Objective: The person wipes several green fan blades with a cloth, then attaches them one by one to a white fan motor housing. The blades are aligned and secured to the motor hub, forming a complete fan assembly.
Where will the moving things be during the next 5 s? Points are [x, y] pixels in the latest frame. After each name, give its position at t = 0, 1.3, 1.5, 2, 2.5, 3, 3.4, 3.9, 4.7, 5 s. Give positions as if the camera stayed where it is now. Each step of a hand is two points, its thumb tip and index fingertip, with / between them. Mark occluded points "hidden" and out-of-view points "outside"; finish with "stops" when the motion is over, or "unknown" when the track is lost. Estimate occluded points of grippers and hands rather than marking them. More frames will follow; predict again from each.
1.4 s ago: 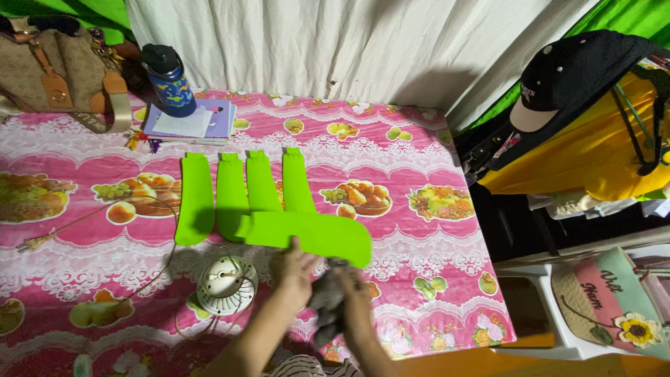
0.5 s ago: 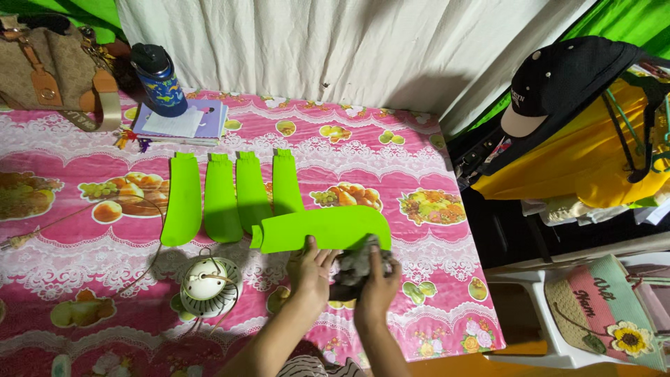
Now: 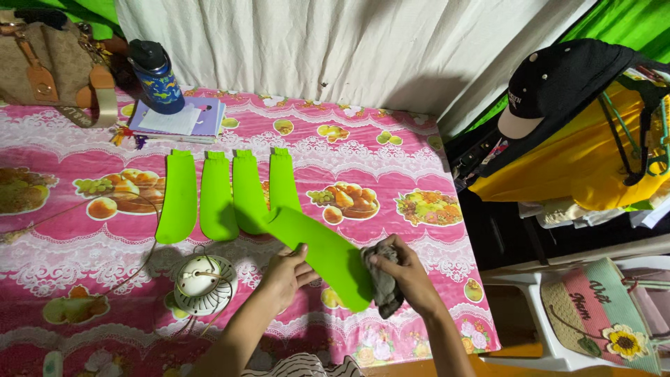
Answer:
green fan blade: [325, 253] [319, 260] [325, 265] [322, 275] [322, 281] [319, 240] [312, 230] [314, 236] [315, 247] [326, 270]
gray cloth: [382, 278] [368, 252] [354, 238] [333, 249] [332, 251] [334, 248] [325, 246] [328, 257] [349, 261] [347, 246]
left hand: [305, 246]/[312, 243] [303, 261]/[303, 259] [310, 264]/[316, 259] [312, 265]/[315, 261] [314, 266]/[317, 261] [319, 258]/[327, 250] [318, 259]/[324, 253] [310, 253]/[315, 250] [305, 251]/[312, 243] [317, 264]/[319, 259]
right hand: [373, 258]/[378, 252] [367, 230]/[378, 230] [345, 234]/[358, 228] [331, 258]/[341, 242] [328, 260]/[337, 243] [331, 253]/[341, 233] [322, 265]/[331, 243] [326, 273]/[334, 253] [348, 264]/[356, 239] [349, 236]/[350, 227]

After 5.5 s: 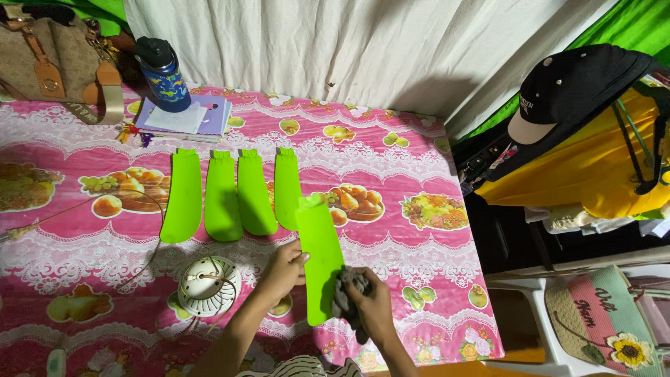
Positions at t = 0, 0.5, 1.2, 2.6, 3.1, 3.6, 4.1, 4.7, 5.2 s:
green fan blade: [321, 259] [306, 240] [303, 236] [317, 280] [315, 281] [304, 289] [301, 295] [307, 294] [309, 301]
gray cloth: [351, 296] [349, 312] [359, 282] [364, 257] [362, 275] [353, 286] [354, 296] stops
white fan motor housing: [208, 285] [208, 285] [208, 285] [208, 285] [208, 285] [208, 285] [208, 285] [208, 285] [201, 269]
left hand: [308, 254]/[316, 244] [292, 249]/[298, 241] [293, 249]/[291, 237] [300, 273]/[312, 266] [303, 276]/[308, 264] [293, 284]/[298, 274] [287, 285]/[295, 280] [178, 268]/[184, 258] [225, 291]/[201, 248]
right hand: [347, 282]/[347, 275] [360, 286]/[352, 283] [376, 260]/[374, 254] [354, 246]/[359, 236] [374, 253]/[368, 246] [354, 295]/[356, 273] [304, 282]/[300, 272] [313, 300]/[309, 280] [324, 288]/[300, 290]

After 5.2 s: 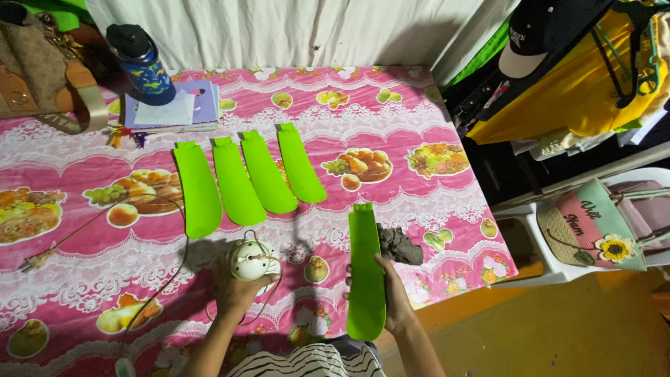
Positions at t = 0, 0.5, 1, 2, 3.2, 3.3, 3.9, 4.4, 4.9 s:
green fan blade: [365, 272] [374, 256] [404, 243] [409, 241] [413, 238] [412, 238] [414, 238] stops
white fan motor housing: [254, 263] [270, 263] [294, 241] [297, 231] [304, 232] stops
left hand: [273, 279]/[241, 243] [286, 262]/[268, 253] [307, 240]/[307, 255] [310, 235]/[298, 226] [321, 243]/[291, 206] [321, 243]/[292, 206] [328, 245]/[302, 208] [323, 249]/[304, 217] [322, 247]/[301, 217]
right hand: [378, 258]/[353, 264] [369, 240]/[363, 241] [389, 246]/[383, 214] [393, 254]/[381, 216] [397, 255]/[378, 220] stops

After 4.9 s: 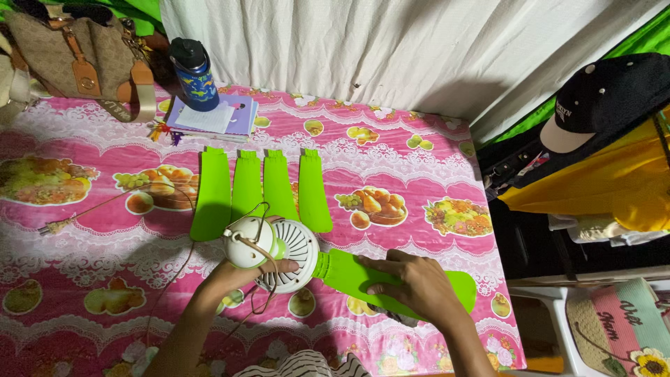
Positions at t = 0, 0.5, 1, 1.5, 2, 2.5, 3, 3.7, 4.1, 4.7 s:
green fan blade: [389, 283] [386, 281] [390, 283] [389, 290] [387, 259] [378, 207] [370, 226] [378, 228] [397, 227] [403, 253]
gray cloth: [398, 317] [398, 317] [398, 317] [398, 317] [398, 317] [398, 317] [379, 292] [381, 247] [365, 245] [371, 244]
white fan motor housing: [273, 250] [274, 248] [278, 255] [281, 255] [279, 248] [281, 243] [283, 251] [300, 250] [307, 251] [308, 262]
left hand: [294, 268]/[283, 232] [299, 259]/[277, 220] [302, 273]/[287, 228] [304, 273]/[288, 225] [302, 260]/[290, 235] [302, 244]/[295, 234] [303, 253]/[283, 234] [297, 256]/[275, 220] [300, 259]/[283, 224] [308, 274]/[286, 229]
right hand: [367, 294]/[356, 256] [363, 288]/[359, 251] [369, 296]/[359, 258] [366, 298]/[355, 262] [363, 270]/[359, 240] [336, 262]/[339, 254] [382, 303]/[398, 277] [378, 256]/[377, 237] [366, 265]/[360, 240] [364, 245]/[372, 230]

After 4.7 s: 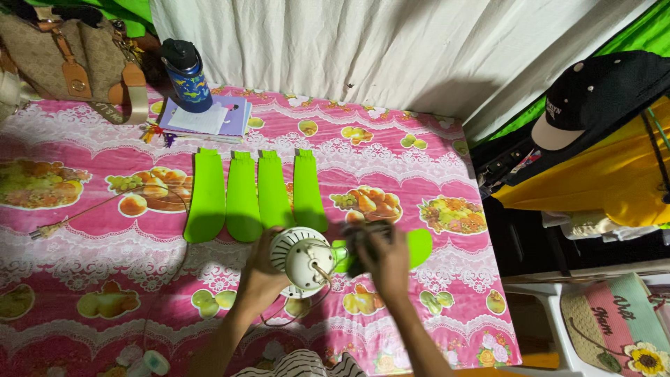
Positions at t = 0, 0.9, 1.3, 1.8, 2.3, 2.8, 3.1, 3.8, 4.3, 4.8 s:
green fan blade: [398, 251] [359, 220] [357, 203] [373, 216] [378, 208] [335, 203] [328, 189] [275, 170] [273, 161] [273, 157]
gray cloth: [365, 243] [413, 263] [387, 283] [392, 286] stops
white fan motor housing: [304, 262] [278, 251] [267, 248] [281, 260] [292, 257] [256, 256] [244, 225] [214, 218] stops
green fan blade: [308, 191] [308, 191] [308, 191] [308, 191] [308, 191] [308, 191] [308, 191] [308, 191] [309, 192] [322, 209]
left hand: [304, 274]/[281, 229] [289, 261]/[260, 232] [281, 257]/[259, 238] [287, 273]/[272, 251] [233, 283]/[240, 293] [175, 231]/[164, 225] [206, 232]/[202, 230] [215, 225]/[219, 223] [221, 223]/[225, 224] [215, 228]/[226, 225]
right hand: [359, 245]/[367, 229] [424, 256]/[430, 252] [381, 286]/[399, 269] [303, 260]/[298, 254] [310, 255]/[314, 250] [275, 250]/[275, 249] [263, 223]/[264, 222] [298, 209]/[303, 209] [304, 223]/[315, 201] [317, 227]/[334, 212]

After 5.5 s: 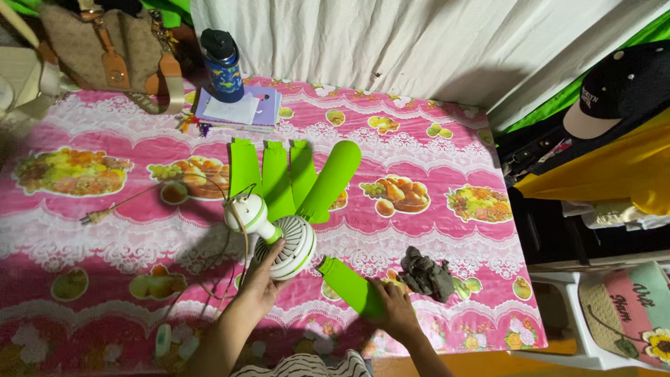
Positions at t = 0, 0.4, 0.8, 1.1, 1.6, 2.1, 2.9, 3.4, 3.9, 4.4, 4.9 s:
green fan blade: [332, 181] [337, 192] [332, 194] [340, 190] [345, 186] [361, 188] [375, 191] [373, 197] [365, 188] [376, 201] [383, 211]
white fan motor housing: [272, 237] [286, 243] [284, 245] [291, 237] [296, 231] [303, 234] [306, 235] [311, 238] [309, 234] [311, 243] [314, 245]
green fan blade: [356, 290] [362, 293] [370, 281] [392, 288] [399, 288] [407, 291] [421, 294] [423, 295] [416, 292] [423, 294] [421, 297]
left hand: [280, 246]/[281, 246] [291, 259]/[284, 249] [293, 259]/[289, 251] [297, 253]/[292, 244] [304, 250]/[293, 238] [309, 254]/[287, 235] [308, 255]/[302, 243] [315, 258]/[299, 239] [317, 254]/[294, 236] [317, 262]/[298, 243] [318, 264]/[305, 247]
right hand: [364, 318]/[372, 278] [363, 313]/[367, 274] [362, 303]/[371, 259] [378, 313]/[380, 265] [384, 311]/[380, 263] [395, 316]/[383, 266] [412, 328]/[389, 268] [414, 327]/[390, 268] [403, 320]/[388, 265] [417, 330]/[389, 270] [412, 334]/[388, 274]

